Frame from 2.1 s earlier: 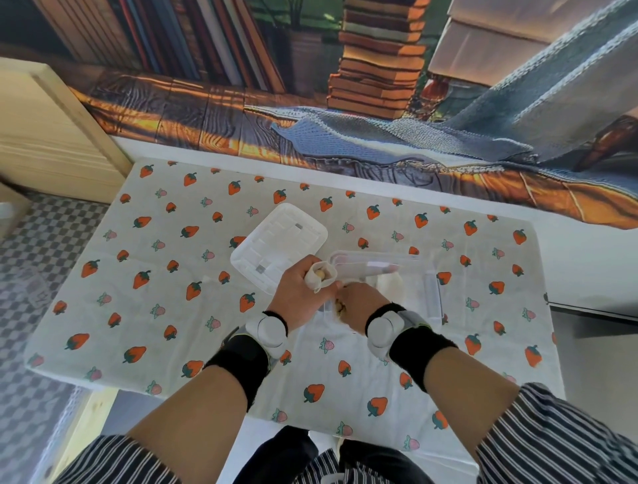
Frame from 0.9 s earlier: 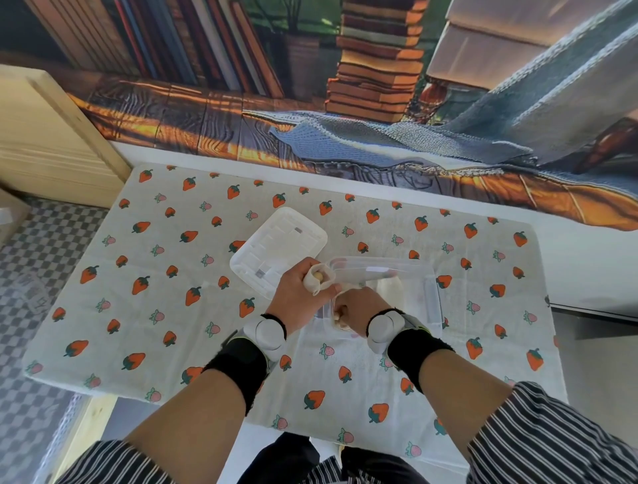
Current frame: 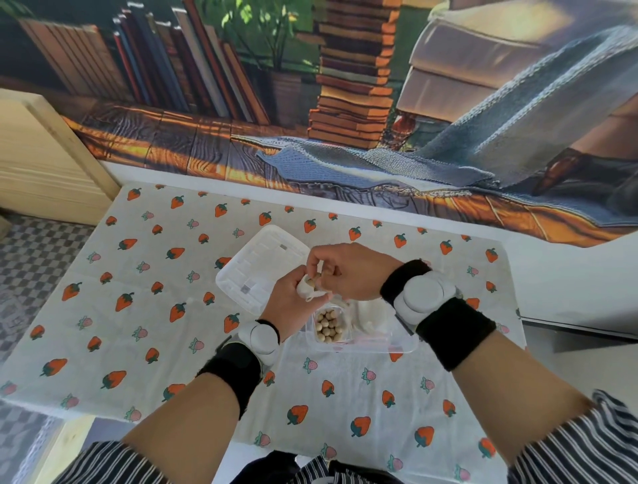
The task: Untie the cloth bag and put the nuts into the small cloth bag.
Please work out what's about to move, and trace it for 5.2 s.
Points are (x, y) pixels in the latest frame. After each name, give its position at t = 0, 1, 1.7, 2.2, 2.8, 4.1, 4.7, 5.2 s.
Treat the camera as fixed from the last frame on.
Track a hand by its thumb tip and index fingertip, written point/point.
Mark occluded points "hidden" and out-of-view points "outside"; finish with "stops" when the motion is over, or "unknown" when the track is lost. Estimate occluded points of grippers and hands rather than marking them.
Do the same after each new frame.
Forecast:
small white cloth bag: (310, 286) (311, 284) (309, 277) (312, 277) (308, 280) (296, 291) (304, 292) (308, 289)
left hand: (329, 294)/(324, 283) (331, 294)/(329, 281) (331, 285)/(326, 276) (334, 288)/(326, 279) (333, 294)/(320, 280) (317, 303)/(306, 289) (323, 305)/(311, 296) (330, 301)/(326, 286)
right hand: (316, 277)/(312, 278) (317, 292)/(312, 277) (318, 278)/(314, 270) (320, 265)/(318, 268) (333, 259)/(333, 252) (319, 319)/(325, 329) (321, 276)/(321, 273) (316, 286)/(307, 279)

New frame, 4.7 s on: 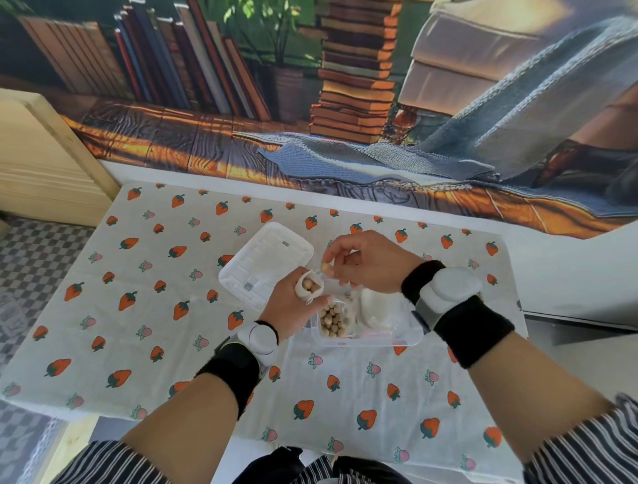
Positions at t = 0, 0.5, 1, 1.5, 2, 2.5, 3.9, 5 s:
small white cloth bag: (309, 286) (314, 283) (317, 277) (306, 283) (297, 282) (308, 284) (340, 264) (352, 267)
left hand: (328, 298)/(316, 290) (336, 294)/(332, 279) (334, 292)/(329, 280) (329, 300)/(316, 291) (320, 297)/(307, 287) (326, 298)/(313, 290) (344, 254)/(344, 247) (346, 240)/(361, 249)
right hand: (327, 269)/(327, 266) (322, 279)/(313, 272) (326, 283)/(324, 279) (342, 292)/(348, 303) (329, 313)/(330, 317) (329, 271)/(332, 268) (344, 238)/(343, 253) (368, 251)/(367, 241)

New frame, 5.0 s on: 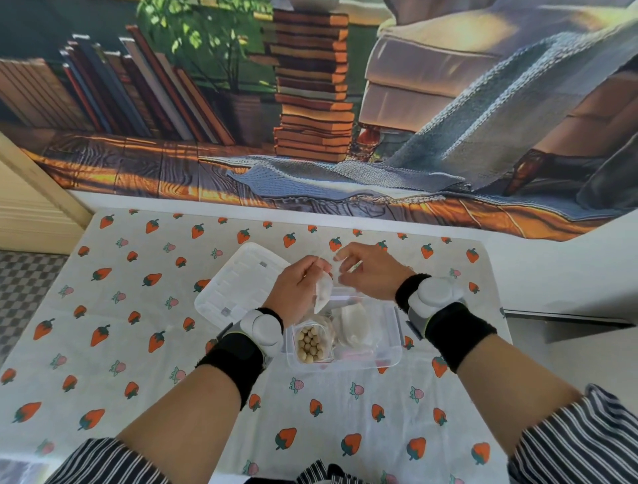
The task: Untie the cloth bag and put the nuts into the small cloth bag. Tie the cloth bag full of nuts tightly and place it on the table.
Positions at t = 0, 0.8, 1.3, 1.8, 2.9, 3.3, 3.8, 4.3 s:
small white cloth bag: (322, 291) (427, 332) (414, 373) stops
small white cloth bag: hidden hidden hidden (366, 330) (344, 300) (339, 299) (320, 299) (309, 297)
left hand: (314, 265)/(330, 272) (395, 296)/(401, 292) (382, 313)/(386, 310) (353, 314)/(358, 310) (356, 291)/(354, 313) (341, 304)/(339, 294) (334, 309)/(317, 301) (332, 311)/(305, 290)
right hand: (336, 275)/(336, 264) (431, 332)/(435, 326) (421, 345)/(427, 333) (384, 310)/(387, 303) (363, 318)/(360, 306) (353, 280)/(355, 300) (324, 289)/(328, 304) (308, 303)/(314, 308)

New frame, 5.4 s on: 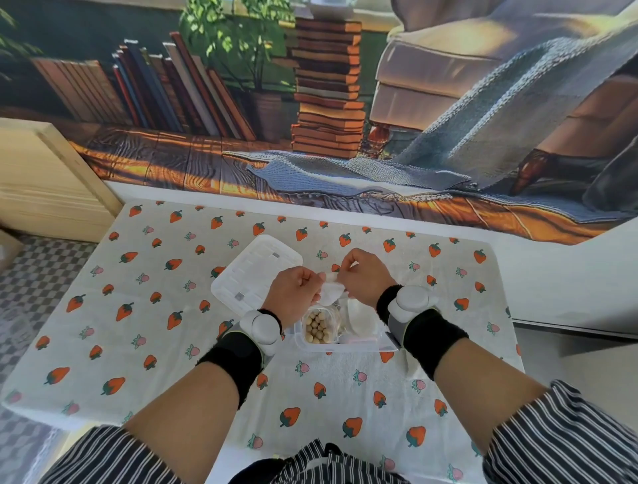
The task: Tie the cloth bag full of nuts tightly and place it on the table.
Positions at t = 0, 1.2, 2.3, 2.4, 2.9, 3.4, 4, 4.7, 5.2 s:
small white cloth bag: (331, 289) (316, 276) (304, 282) (304, 282) (285, 286) stops
handful of beige nuts: hidden hidden hidden hidden hidden hidden hidden (314, 325) (325, 285)
left hand: (321, 273)/(316, 290) (314, 287)/(310, 284) (308, 291)/(303, 287) (306, 292)/(302, 286) (313, 294)/(296, 297) (307, 297)/(292, 297) (306, 293)/(293, 287) stops
right hand: (340, 276)/(342, 273) (329, 266)/(332, 284) (315, 297)/(320, 295) (312, 298)/(315, 300) (324, 283)/(317, 290) (312, 325)/(315, 333) (312, 326)/(313, 328) (311, 324)/(310, 329) (319, 286)/(314, 280)

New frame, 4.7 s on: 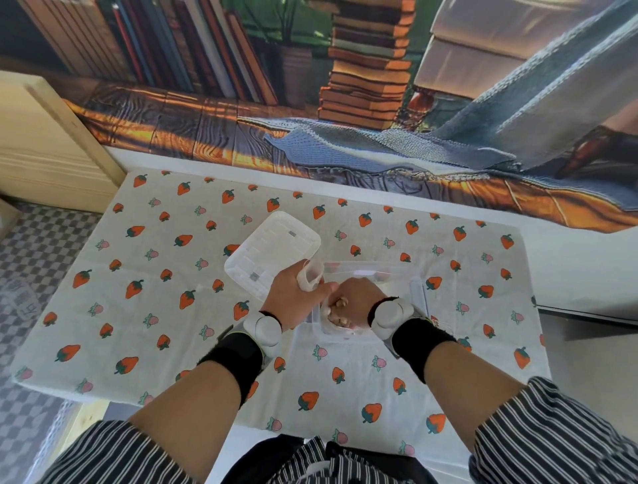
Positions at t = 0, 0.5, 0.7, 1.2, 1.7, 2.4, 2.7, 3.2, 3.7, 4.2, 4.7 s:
small white cloth bag: (310, 275) (312, 275) (319, 276) (324, 270) (328, 267) (333, 263) (333, 261) (325, 263) stops
handful of beige nuts: (340, 312) (357, 273) (345, 267) (337, 255) (341, 259) (351, 253) (355, 252) (350, 253) (346, 259) hidden hidden
left hand: (334, 284)/(323, 275) (334, 285)/(323, 276) (345, 282)/(336, 277) (349, 275)/(346, 268) (355, 272)/(350, 264) (359, 271)/(353, 263) (359, 265)/(347, 267) (351, 266)/(333, 269) (348, 278)/(342, 266) (347, 279)/(342, 262) (349, 276)/(345, 256)
right hand: (336, 312)/(335, 316) (350, 274)/(345, 266) (335, 272)/(339, 260) (330, 265)/(327, 259) (334, 249)/(326, 244) (340, 240)/(339, 233) (342, 247)/(342, 248) (345, 258)/(339, 264) (338, 267)/(332, 270) (335, 252)/(326, 245) (328, 264)/(327, 248)

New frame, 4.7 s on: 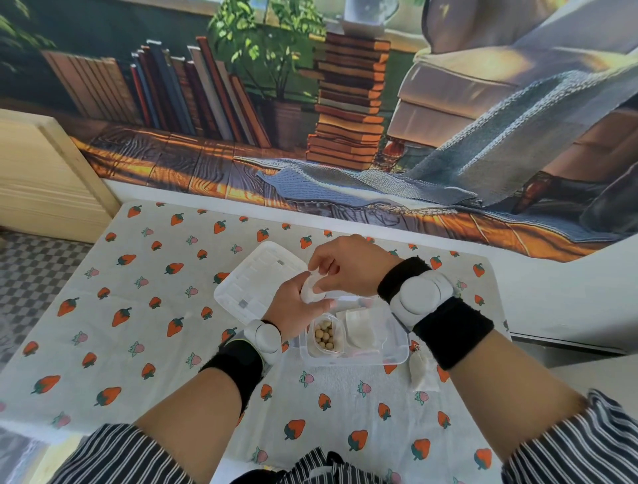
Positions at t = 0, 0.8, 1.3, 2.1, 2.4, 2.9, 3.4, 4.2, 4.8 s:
small white cloth bag: (312, 288) (312, 285) (292, 292) (290, 299) (295, 303) (319, 304) (324, 303) (328, 300) (331, 293)
handful of beige nuts: hidden hidden hidden hidden (321, 335) (339, 286) (338, 291) (344, 290) hidden
left hand: (334, 299)/(329, 281) (333, 298)/(326, 287) (312, 304)/(300, 292) (313, 314)/(300, 300) (317, 317)/(300, 303) (333, 322)/(318, 307) (342, 318)/(333, 298) (350, 311)/(341, 296) (349, 306)/(340, 292)
right hand: (314, 287)/(313, 272) (318, 261)/(329, 256) (325, 330)/(331, 338) (318, 336)/(323, 341) (324, 338)/(328, 346) (334, 296)/(329, 283) (330, 302)/(321, 291) (334, 296)/(333, 294) (335, 300)/(336, 289)

